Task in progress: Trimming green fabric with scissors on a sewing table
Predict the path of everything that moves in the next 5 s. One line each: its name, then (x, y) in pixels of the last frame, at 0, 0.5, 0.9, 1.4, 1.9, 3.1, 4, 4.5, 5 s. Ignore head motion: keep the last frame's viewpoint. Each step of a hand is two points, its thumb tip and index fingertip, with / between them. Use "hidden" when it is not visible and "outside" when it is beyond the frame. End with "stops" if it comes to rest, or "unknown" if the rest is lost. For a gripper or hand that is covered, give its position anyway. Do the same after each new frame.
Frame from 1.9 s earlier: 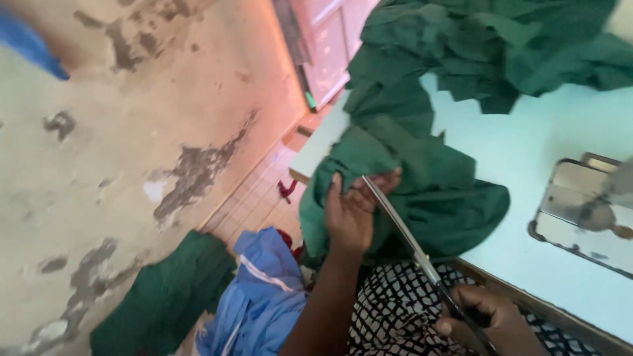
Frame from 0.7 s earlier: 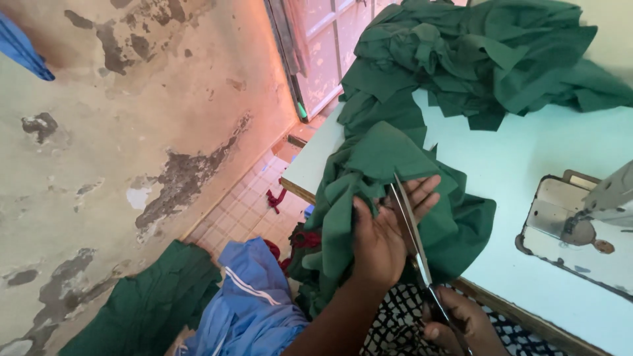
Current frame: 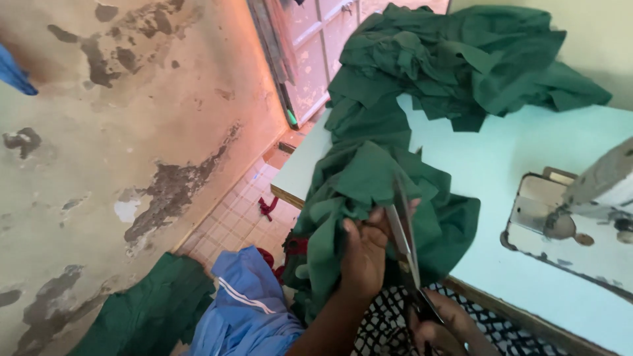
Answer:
large black-handled scissors: (411, 275) (361, 305) (393, 307) (409, 282) (403, 280) (405, 281) (378, 292) (451, 277) (414, 280)
green fabric piece: (381, 203) (367, 219) (358, 195) (378, 203) (382, 203) (375, 206) (365, 223) (316, 171) (372, 183)
left hand: (347, 222)/(388, 218) (330, 221)/(337, 222) (301, 180)/(322, 183) (316, 198)/(372, 193) (330, 200)/(383, 203) (331, 219)/(374, 195) (354, 212)/(351, 236) (311, 144)/(322, 123) (354, 191)/(387, 195)
right hand: (419, 311)/(414, 333) (391, 347)/(397, 325) (406, 346)/(430, 342) (420, 328)/(430, 340) (402, 328)/(429, 325) (429, 326)/(407, 329) (395, 343)/(421, 331) (450, 323)/(455, 332) (415, 332)/(424, 332)

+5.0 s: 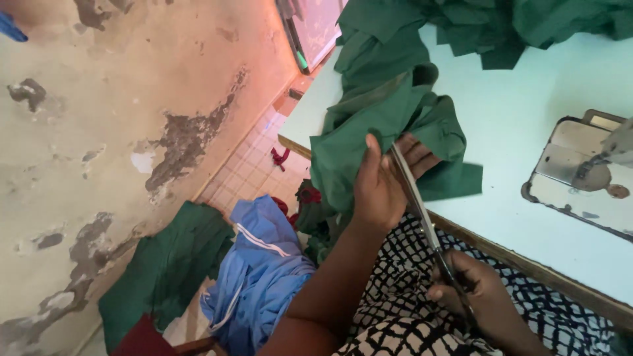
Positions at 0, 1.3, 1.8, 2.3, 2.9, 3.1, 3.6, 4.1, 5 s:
large black-handled scissors: (430, 235) (525, 172) (542, 148) (542, 148) (542, 148) (542, 148) (542, 148) (542, 148) (543, 179)
green fabric piece: (391, 133) (364, 112) (353, 110) (347, 123) (400, 93) (400, 109) (407, 117) (403, 104) (365, 105)
pile of green fabric: (485, 22) (485, 22) (485, 22) (485, 22) (485, 22) (485, 22) outside outside outside
left hand: (370, 143)/(407, 146) (336, 65)/(336, 56) (360, 54)/(362, 51) (334, 87)/(343, 82) (419, 44)/(416, 37) (422, 56)/(426, 61) (428, 61)/(430, 68) (424, 60)/(430, 72) (357, 118)/(355, 97)
right hand: (427, 285)/(437, 284) (505, 194)/(525, 184) (460, 140)/(455, 132) (447, 201)/(446, 199) (487, 72)/(483, 63) (438, 18)/outside outside outside (547, 244)/(569, 229)

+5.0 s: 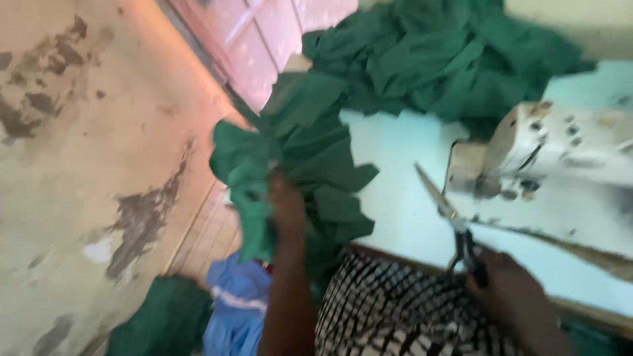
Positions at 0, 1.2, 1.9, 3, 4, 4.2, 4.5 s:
large black-handled scissors: (454, 220) (407, 276) (405, 271) (457, 172) (449, 182) (452, 209) (405, 283)
green fabric piece: (292, 183) (334, 202) (335, 201) (349, 210) (359, 224) (338, 207) (322, 201)
left hand: (288, 196)/(281, 179) (336, 203)/(389, 176) (331, 200)/(361, 199) (375, 228)/(367, 206) (409, 249)/(413, 251) (356, 212)/(360, 200) (332, 203)/(340, 175)
right hand: (465, 285)/(481, 266) (405, 323)/(418, 317) (403, 313)/(426, 321) (407, 219)/(422, 223) (439, 219)/(458, 207) (433, 261)/(447, 259) (408, 326)/(417, 327)

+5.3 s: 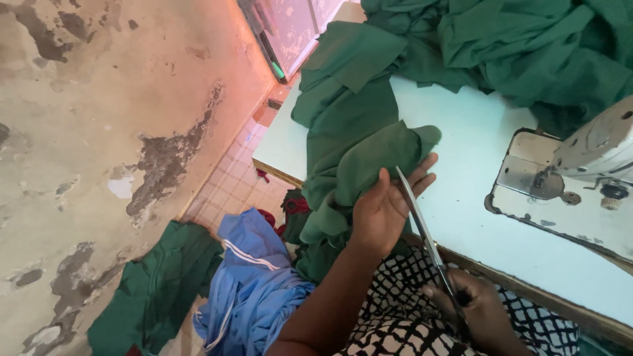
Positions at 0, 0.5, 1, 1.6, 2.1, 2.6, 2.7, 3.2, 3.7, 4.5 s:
large black-handled scissors: (435, 257) (503, 247) (503, 221) (526, 191) (446, 115) outside outside (588, 69) (629, 172) (427, 261)
green fabric piece: (361, 168) (362, 205) (353, 208) (393, 218) (398, 208) (400, 190) (392, 181) (412, 196) (422, 204) (404, 190)
left hand: (385, 173)/(408, 153) (319, 219)/(309, 226) (314, 206)/(304, 199) (418, 267)/(418, 263) (409, 239)/(414, 237) (354, 196)/(346, 188) (325, 182)/(329, 162) (411, 260)/(408, 249) (421, 215)/(457, 244) (368, 196)/(372, 218)
right hand: (426, 289)/(436, 298) (480, 287)/(481, 291) (479, 263)/(486, 280) (476, 226)/(489, 228) (425, 161)/(431, 160) (574, 65)/(585, 74) (561, 69)/(575, 79) (521, 106)/(544, 96) (527, 206)/(546, 196) (445, 303)/(442, 313)

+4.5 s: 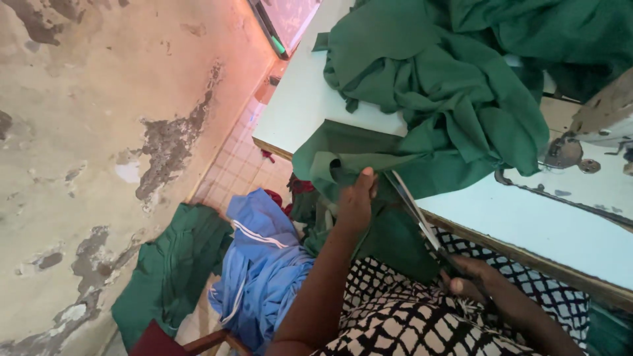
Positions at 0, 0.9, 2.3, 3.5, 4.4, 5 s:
large black-handled scissors: (430, 235) (410, 230) (413, 223) (424, 210) (391, 237) (404, 228)
green fabric piece: (405, 163) (385, 159) (396, 125) (397, 120) (366, 150) (223, 168)
left hand: (368, 171)/(373, 194) (352, 167)/(343, 186) (337, 135)/(371, 115) (353, 159)/(387, 111) (374, 144)/(387, 175) (200, 161)/(229, 149)
right hand: (448, 277)/(445, 287) (420, 275)/(433, 279) (418, 267)/(428, 272) (420, 255)/(429, 261) (400, 278)/(429, 279) (413, 271)/(429, 269)

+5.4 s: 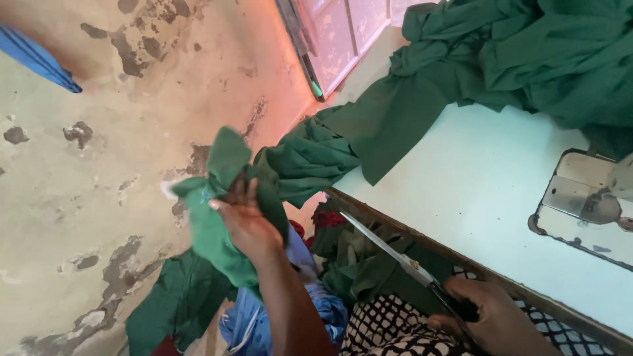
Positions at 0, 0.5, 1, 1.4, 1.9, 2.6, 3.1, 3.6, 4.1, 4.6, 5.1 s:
large black-handled scissors: (415, 270) (418, 267) (447, 265) (425, 266) (421, 267) (429, 266) (433, 264) (429, 264) (434, 267) (432, 260) (436, 274)
green fabric piece: (252, 193) (354, 160) (370, 165) (381, 170) (375, 169) (297, 189) (309, 194) (291, 182) (385, 158) (403, 170) (387, 182)
left hand: (215, 207)/(224, 177) (341, 184)/(364, 153) (331, 181)/(385, 171) (355, 187)/(392, 170) (351, 190)/(382, 191) (276, 204)/(258, 190) (260, 195)/(266, 193) (236, 181)/(262, 187) (352, 175)/(397, 163) (377, 184)/(409, 156) (374, 215)/(391, 203)
right hand: (422, 313)/(436, 302) (423, 315)/(431, 317) (447, 312)/(453, 310) (425, 311)/(440, 307) (421, 308)/(444, 313) (427, 309)/(450, 315) (431, 307)/(449, 315) (428, 308)/(447, 315) (433, 315)/(441, 315) (429, 308)/(446, 309) (448, 314)/(439, 318)

